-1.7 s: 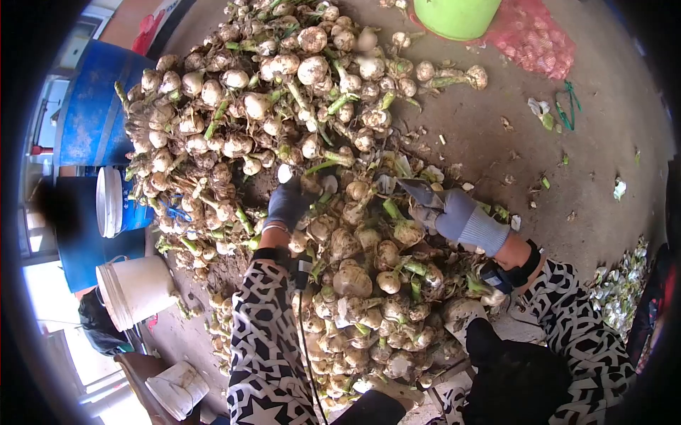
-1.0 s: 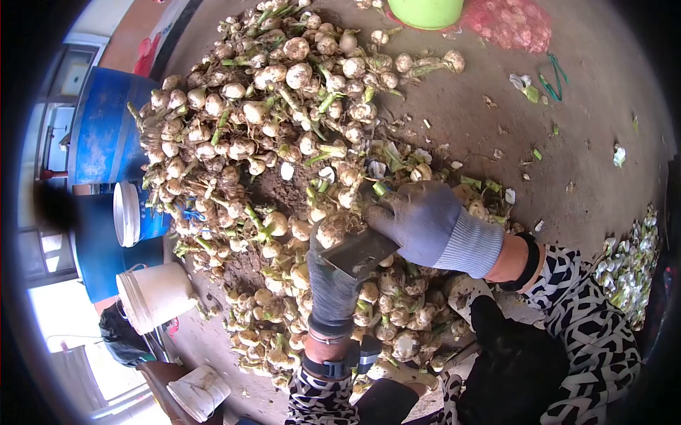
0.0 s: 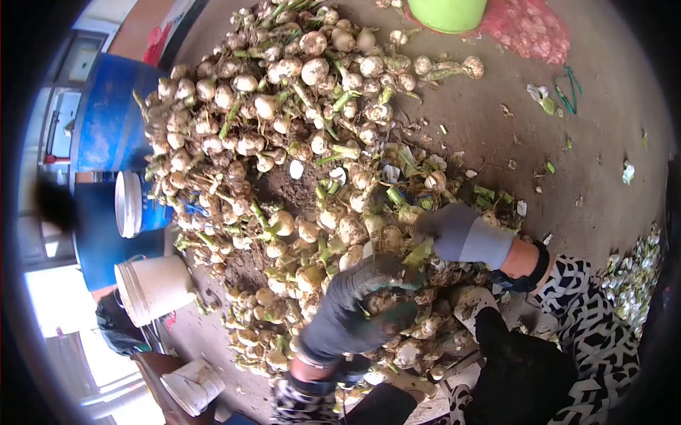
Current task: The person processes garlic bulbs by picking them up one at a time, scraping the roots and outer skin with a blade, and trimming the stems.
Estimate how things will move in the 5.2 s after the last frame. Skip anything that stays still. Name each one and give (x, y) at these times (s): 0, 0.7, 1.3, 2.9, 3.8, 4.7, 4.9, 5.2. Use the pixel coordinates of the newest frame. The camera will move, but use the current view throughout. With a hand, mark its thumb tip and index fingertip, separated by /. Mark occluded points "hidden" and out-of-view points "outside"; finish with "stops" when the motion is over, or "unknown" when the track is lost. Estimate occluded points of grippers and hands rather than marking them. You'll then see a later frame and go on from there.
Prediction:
wide metal blade: (420, 178) (400, 174) (369, 279) (347, 145) (349, 246) (402, 202) (396, 221) (394, 218)
garlic bulb with stem: (320, 142) (301, 144) (345, 256) hidden hidden hidden hidden hidden
garlic bulb with stem: (368, 134) (368, 134) (368, 134) hidden (318, 226) (364, 254) (348, 293) hidden
left hand: (405, 323)/(407, 281) (295, 189)/(297, 170) (382, 286)/(337, 234) (329, 206)/(329, 197) (319, 255)/(297, 218) (384, 281)/(352, 235) (346, 331)/(345, 269) (318, 293)/(316, 277)
right hand: (421, 239)/(414, 230) (403, 197)/(407, 190) (390, 265)/(385, 240) (366, 155)/(371, 149) (371, 234)/(370, 228) (390, 239)/(380, 222) (404, 231)/(401, 221) (397, 122)/(399, 114)

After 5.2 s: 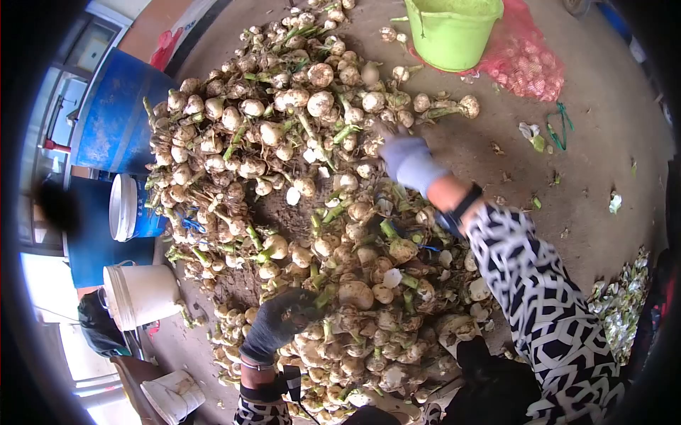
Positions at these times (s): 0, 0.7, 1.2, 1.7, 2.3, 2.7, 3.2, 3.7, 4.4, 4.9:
wide metal blade: (388, 252) (384, 244) (374, 299) (422, 226) (405, 198) (343, 175) (430, 200) (396, 298) (431, 210) (421, 273)
garlic bulb with stem: (373, 145) (329, 265) (351, 277) (374, 287) (325, 316) hidden hidden hidden hidden hidden
garlic bulb with stem: hidden hidden hidden hidden hidden hidden (386, 257) (382, 272) (388, 320) (371, 318)
left hand: (312, 316)/(311, 301) (359, 297)/(325, 254) (395, 307)/(367, 273) (401, 322)/(360, 271) (350, 325)/(342, 297) (315, 277)/(301, 260) (382, 285)/(365, 246) (405, 299)/(383, 249) (407, 328)/(387, 286) (376, 330)/(372, 302)
right hand: (394, 159)/(397, 151) (390, 274)/(379, 260) (391, 277)/(384, 252) (407, 266)/(400, 261) (415, 207)/(411, 202) (360, 181)/(369, 174) (406, 256)/(394, 245) (426, 284)/(418, 263) (438, 235)/(428, 232) (423, 273)/(420, 269)

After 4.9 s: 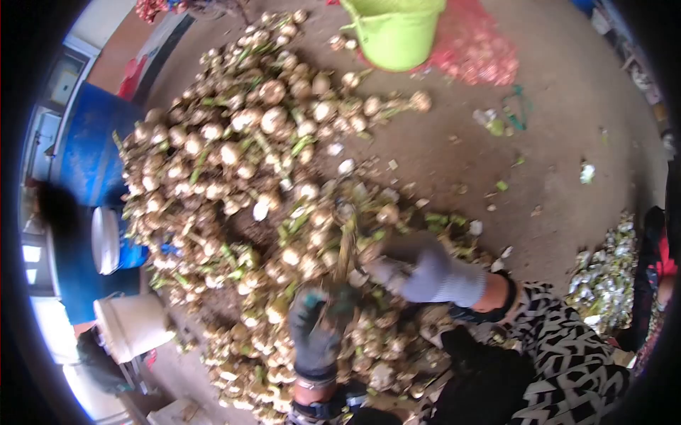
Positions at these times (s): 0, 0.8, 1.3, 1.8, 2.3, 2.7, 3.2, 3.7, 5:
wide metal blade: (372, 266) (400, 103) (341, 214) (346, 312) (393, 245) (394, 278) (363, 246) (334, 215) (381, 263)
garlic bulb with long stem: (420, 102) (402, 116) (297, 272) (316, 306) (358, 319) (340, 355) hidden hidden hidden
garlic bulb with green stem: hidden hidden hidden hidden hidden hidden hidden (263, 247) (324, 316)
left hand: (332, 323)/(328, 298) (256, 244)/(263, 232) (320, 305)/(301, 239) (358, 320)/(319, 279) (397, 346)/(338, 283) (355, 360)/(346, 312) (287, 318)/(290, 306) (287, 251)/(287, 230) (341, 324)/(322, 291)
right hand: (374, 266)/(371, 262) (393, 121)/(398, 115) (356, 266)/(337, 257) (361, 299)/(349, 275) (383, 285)/(370, 278) (385, 284)/(380, 276) (315, 167)/(313, 159) (332, 262)/(326, 254) (366, 267)/(357, 260)

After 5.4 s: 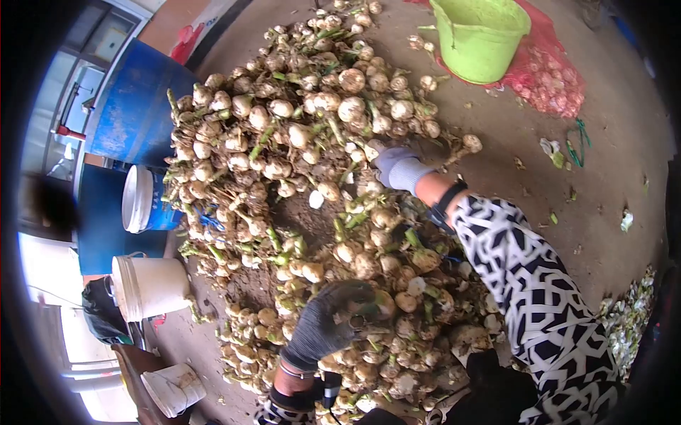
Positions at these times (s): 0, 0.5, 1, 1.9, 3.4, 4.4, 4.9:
wide metal blade: (430, 243) (399, 198) (385, 315) (426, 283) (316, 273) (436, 240) hidden
garlic bulb with stem: (375, 150) (377, 227) (364, 310) (371, 320) hidden hidden hidden
garlic bulb with stem: hidden hidden hidden hidden (291, 293) (385, 307) (327, 324)
left hand: (369, 319)/(371, 294) (380, 257)/(363, 209) (405, 318)/(363, 269) (387, 314)/(358, 279) (317, 315)/(278, 268) (410, 343)/(374, 276) (348, 341)/(348, 319)
right hand: (387, 175)/(391, 167) (393, 228)/(383, 219) (415, 292)/(402, 275) (412, 294)/(404, 284) (302, 309)/(306, 299) (416, 280)/(408, 267) (383, 172)/(386, 161)

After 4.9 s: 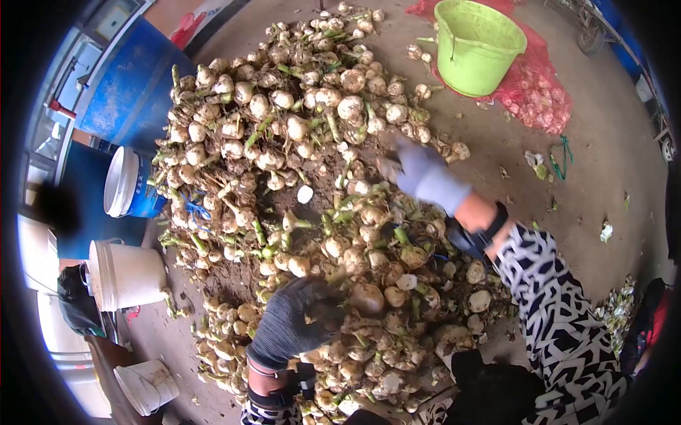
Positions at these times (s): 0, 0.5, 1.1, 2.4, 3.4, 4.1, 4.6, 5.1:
wide metal blade: hidden hidden (368, 304) hidden (337, 297) (404, 235) (352, 227) (316, 221)
large garlic bulb: (351, 108) (360, 233) (344, 280) (305, 298) hidden hidden hidden hidden
garlic bulb with stem: hidden hidden hidden hidden (318, 278) (365, 287) hidden hidden
large garlic bulb with green stem: (298, 127) (298, 127) (298, 127) (298, 127) (298, 127) (298, 127) (298, 127) (293, 228)
left hand: (344, 330)/(344, 307) (358, 257)/(342, 207) (386, 313)/(343, 264) (319, 298)/(321, 283) (338, 307)/(312, 258) (387, 311)/(364, 266) (322, 334)/(325, 302) (280, 261)/(280, 237)
right hand: (381, 166)/(384, 157) (370, 241)/(360, 233) (389, 289)/(380, 260) (330, 194)/(332, 186) (367, 286)/(354, 264) (390, 269)/(383, 259) (346, 175)/(344, 169) (316, 241)/(312, 234)

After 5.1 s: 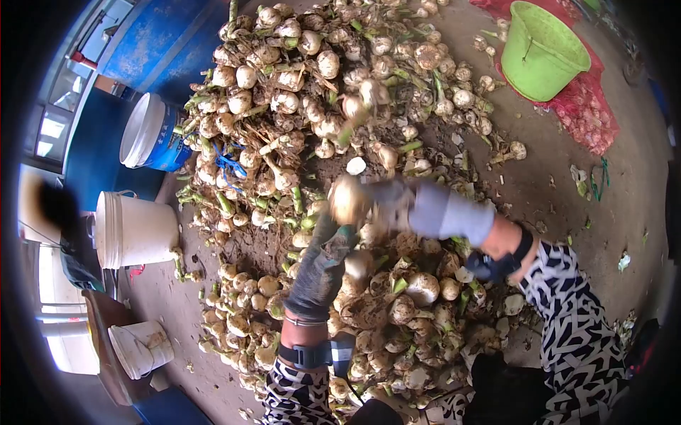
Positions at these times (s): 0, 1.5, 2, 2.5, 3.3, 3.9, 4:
wide metal blade: (385, 195) hidden (514, 253) (431, 134) (429, 283) (465, 201) (483, 212)
large garlic bulb with green stem: (348, 200) (500, 342) (433, 294) (350, 289) hidden hidden hidden
garlic bulb with stem: hidden hidden hidden hidden (407, 256) (497, 321) (468, 286)
left hand: (347, 236)/(344, 209) (493, 348)/(492, 285) (469, 309)/(446, 271) (357, 269)/(355, 258) (436, 292)/(393, 231) (497, 340)/(486, 270) (494, 328)/(466, 246)
right hand: (382, 218)/(377, 210) (480, 227)/(488, 225) (490, 266)/(483, 263) (446, 148)/(449, 141) (467, 271)/(455, 248) (469, 215)/(469, 205) (481, 229)/(476, 222)

